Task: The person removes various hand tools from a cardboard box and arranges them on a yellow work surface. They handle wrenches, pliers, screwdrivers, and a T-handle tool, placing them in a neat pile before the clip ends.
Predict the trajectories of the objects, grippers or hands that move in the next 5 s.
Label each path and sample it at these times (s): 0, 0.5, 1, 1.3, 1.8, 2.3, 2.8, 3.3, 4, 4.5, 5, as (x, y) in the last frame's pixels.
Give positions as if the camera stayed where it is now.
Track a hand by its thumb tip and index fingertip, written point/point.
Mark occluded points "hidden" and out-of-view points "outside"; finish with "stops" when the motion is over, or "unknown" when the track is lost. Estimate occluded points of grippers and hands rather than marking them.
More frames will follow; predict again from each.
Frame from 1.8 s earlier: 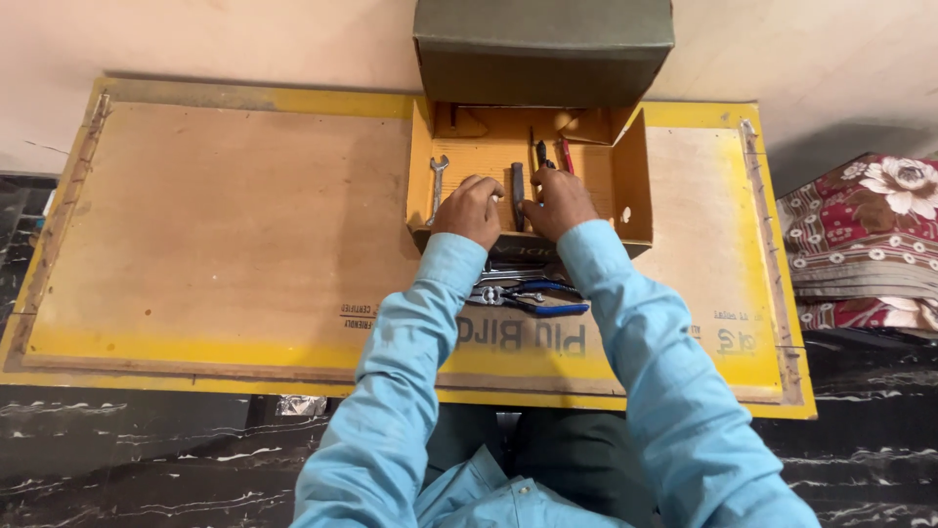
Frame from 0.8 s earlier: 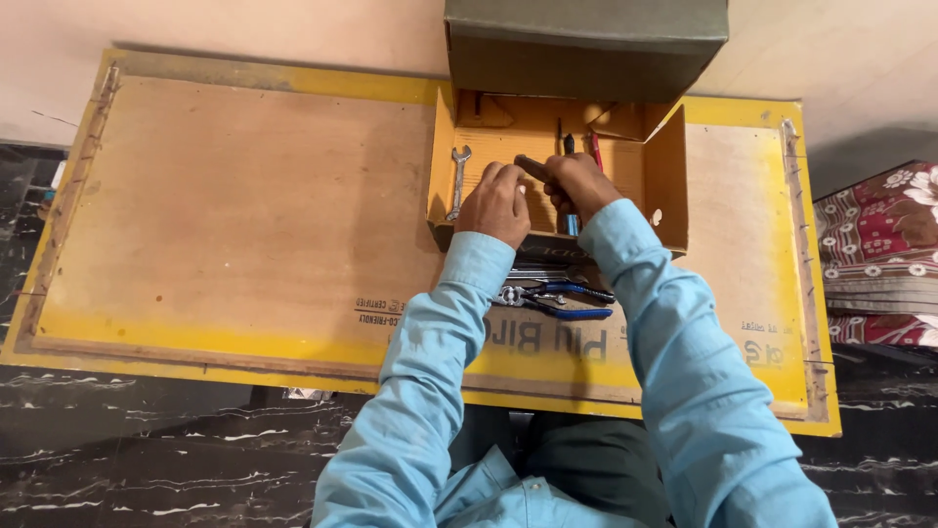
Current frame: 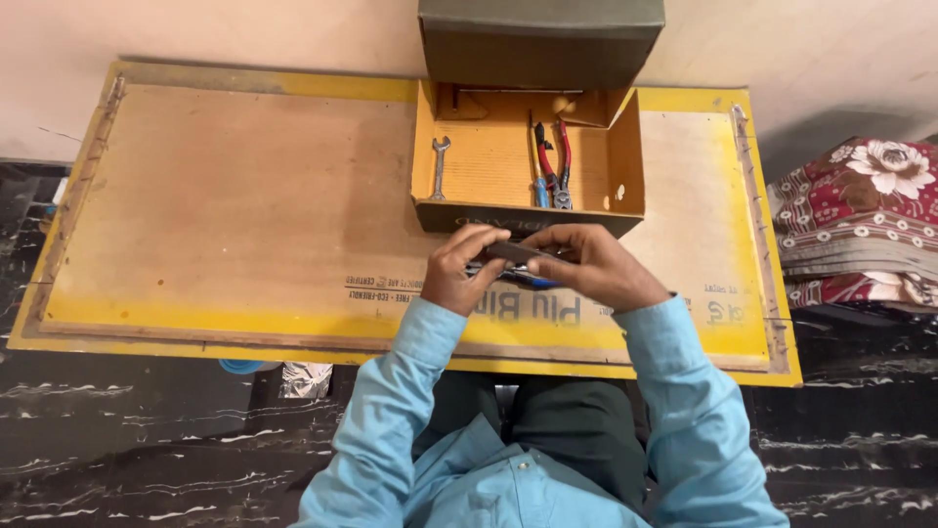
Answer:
dark flat metal bar tool: (522, 255) (529, 297) (525, 264) (520, 251) stops
small silver open-end wrench: (438, 167) (438, 167) (438, 167) (438, 167) (438, 167) (438, 167) (438, 167) (438, 167) (439, 164) (451, 148) (475, 169)
left hand: (505, 262)/(503, 231) (504, 308)/(494, 285) (501, 277)/(496, 255) (497, 263)/(493, 241) (494, 260)/(488, 241) (491, 259)/(488, 242) (498, 242)/(499, 233) (514, 184)/(516, 179) (473, 145)/(468, 123) stops
right hand: (530, 270)/(525, 253) (553, 310)/(549, 288) (567, 269)/(552, 250) (558, 257)/(550, 242) (554, 258)/(550, 242) (560, 254)/(550, 242) (562, 244)/(554, 233) (559, 191)/(553, 181) (468, 195)/(471, 201) (461, 186)/(466, 186) (470, 186)/(481, 190)

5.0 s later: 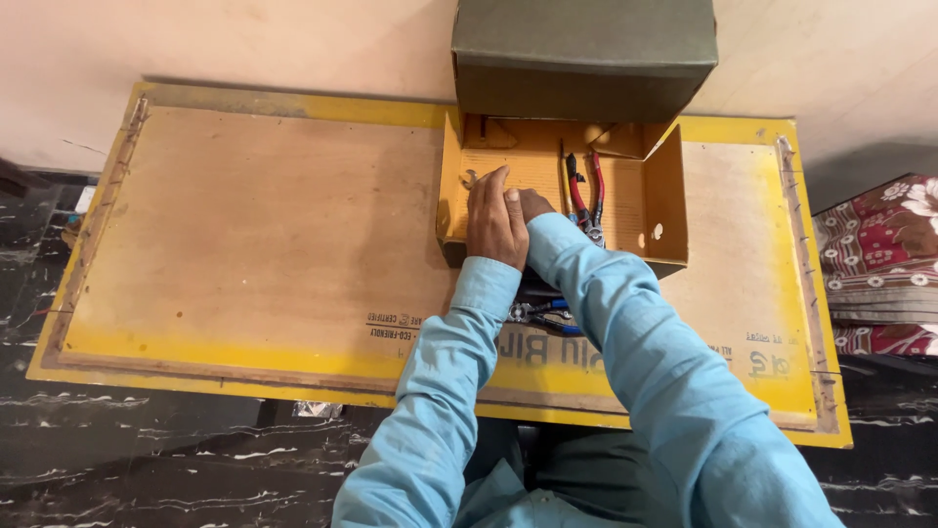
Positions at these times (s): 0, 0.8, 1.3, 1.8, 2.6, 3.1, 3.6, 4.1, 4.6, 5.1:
small silver open-end wrench: (505, 207) (567, 269) (572, 335) (564, 337) (546, 322) (546, 318) (555, 318) stops
left hand: (511, 188)/(504, 167) (539, 267)/(537, 244) (539, 332)/(539, 316) (526, 336)/(520, 308) (517, 323)/(512, 296) (514, 326)/(512, 299) (542, 294)/(547, 286) (546, 222)/(552, 216) (540, 216)/(545, 212) (541, 217)/(546, 212)
right hand: (496, 216)/(506, 219) (609, 270)/(588, 275) (629, 328)/(596, 336) (591, 357)/(592, 329) (576, 336)/(584, 314) (586, 330)/(589, 315) (616, 294)/(612, 286) (573, 230)/(587, 220) (573, 224)/(579, 214) (553, 226)/(572, 230)

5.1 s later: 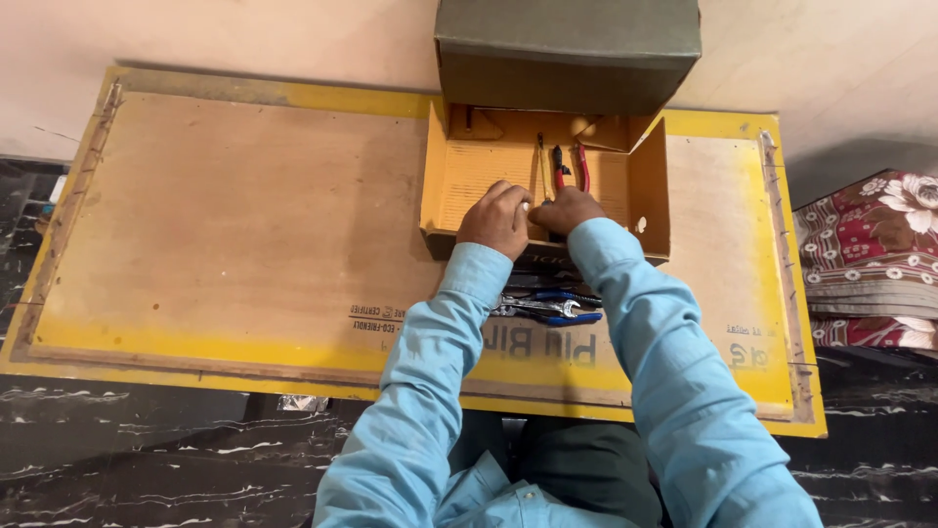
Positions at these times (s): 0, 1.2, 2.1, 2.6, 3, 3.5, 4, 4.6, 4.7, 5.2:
screwdriver with blue handle and yellow shaft: (545, 182) (558, 291) (538, 279) (556, 274) stops
red-handled pliers: (572, 177) (572, 177) (572, 177) (572, 177) (572, 177) (571, 187) (580, 176) (585, 160) (580, 163) (553, 273)
left hand: (521, 205)/(526, 201) (492, 253)/(480, 230) (476, 274)/(473, 265) (477, 271)/(476, 261) (528, 237)/(529, 234) (530, 205)/(532, 203) (531, 209)/(535, 204) (537, 204)/(537, 188) (546, 205)/(531, 172) (510, 240)/(499, 205)
right hand: (535, 216)/(554, 221) (595, 337)/(594, 310) (581, 293)/(583, 278) (591, 287)/(587, 277) (596, 232)/(600, 220) (557, 229)/(581, 217) (564, 215)/(581, 218) (577, 186)/(594, 196) (580, 189)/(596, 206) (583, 311)/(571, 302)

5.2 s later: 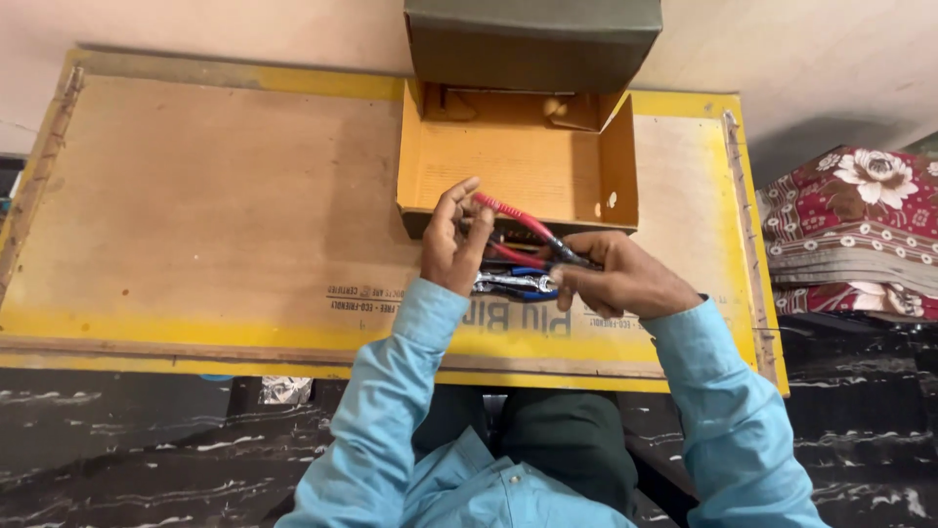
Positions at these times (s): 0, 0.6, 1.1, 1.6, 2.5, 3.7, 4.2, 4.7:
red-handled pliers: (531, 245) (509, 287) (509, 285) (509, 285) (529, 283) stops
metal T-handle wrench: (503, 91) (503, 91) (503, 91) (503, 91) (503, 91) (501, 122) (499, 138) (519, 143)
left hand: (489, 214)/(477, 182) (487, 311)/(465, 251) (485, 310)/(468, 257) (484, 309)/(467, 260) (512, 215)/(509, 209) (508, 191)/(498, 205) (510, 191)/(502, 202) (512, 192)/(507, 195)
right hand: (559, 277)/(548, 271) (549, 314)/(551, 284) (551, 303)/(550, 276) (554, 298)/(549, 281) (559, 199)/(554, 186) (529, 128)/(529, 128) (522, 140)/(511, 127) (536, 149)/(533, 143)

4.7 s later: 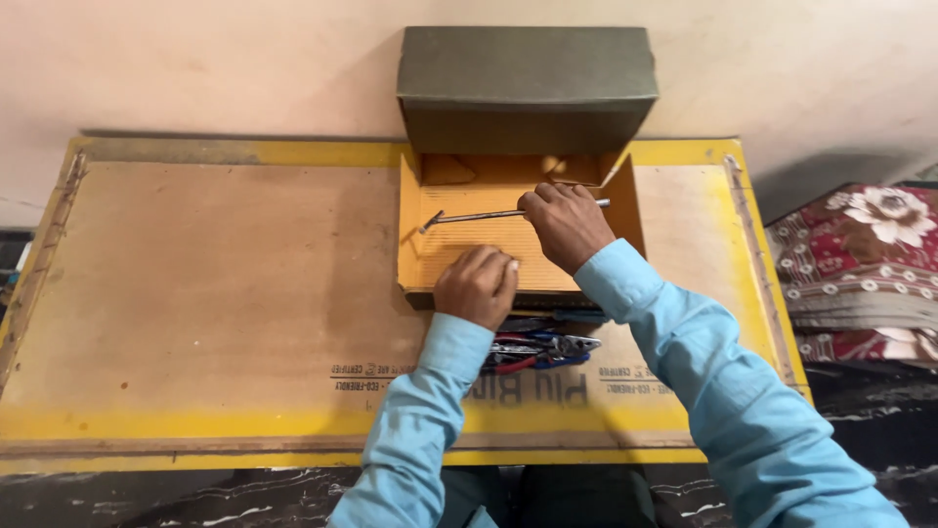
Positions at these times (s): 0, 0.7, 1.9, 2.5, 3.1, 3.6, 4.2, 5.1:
screwdriver with blue handle and yellow shaft: (547, 314) (547, 314) (547, 314) (536, 315) (526, 322) (533, 330) (530, 337) (539, 342)
red-handled pliers: (538, 351) (538, 351) (538, 351) (521, 354) (517, 362) stops
metal T-handle wrench: (516, 213) (556, 351) (538, 336) (531, 333) (519, 339) (516, 320) hidden hidden
left hand: (512, 264)/(507, 266) (462, 338)/(469, 319) (467, 342)/(455, 310) (507, 377)/(488, 322) (506, 387)/(483, 324) (500, 382)/(480, 314) (489, 379)/(478, 323) (480, 351)/(497, 315)
right hand: (533, 215)/(529, 209) (588, 364)/(580, 345) (594, 344)/(591, 334) (545, 382)/(554, 310) (544, 380)/(541, 313) (542, 384)/(539, 328) (541, 381)/(527, 313) (535, 371)/(533, 337)

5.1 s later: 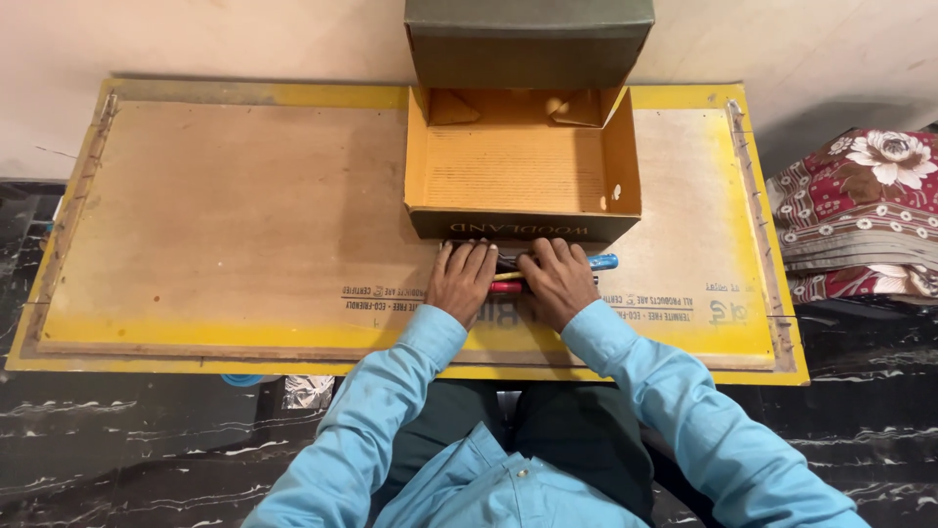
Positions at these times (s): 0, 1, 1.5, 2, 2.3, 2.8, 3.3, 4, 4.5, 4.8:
screwdriver with blue handle and yellow shaft: (533, 271) (517, 295) (519, 300) (548, 270) (554, 276) stops
red-handled pliers: (507, 286) (504, 311) (503, 303) (501, 292) (499, 295) (494, 302) stops
blue-handled pliers: hidden hidden hidden (556, 251) (558, 259) (554, 254) (544, 256) (542, 263) (542, 271) (535, 270)
long silver wrench: hidden hidden hidden hidden (510, 256) (496, 259) (492, 262) (508, 260) stops
left hand: (478, 280)/(494, 243) (503, 322)/(493, 251) (504, 324)/(493, 255) (498, 301)/(497, 255) (501, 309)/(463, 249) (495, 321)/(440, 260) (487, 326)/(436, 265) (513, 312)/(478, 259) stops
right hand: (528, 299)/(527, 265) (517, 326)/(518, 242) (519, 325)/(525, 255) (510, 300)/(522, 242) (517, 309)/(532, 266) (526, 296)/(532, 257) (549, 284)/(559, 255) (534, 292)/(553, 248) (535, 292)/(541, 260) (538, 284)/(539, 260)

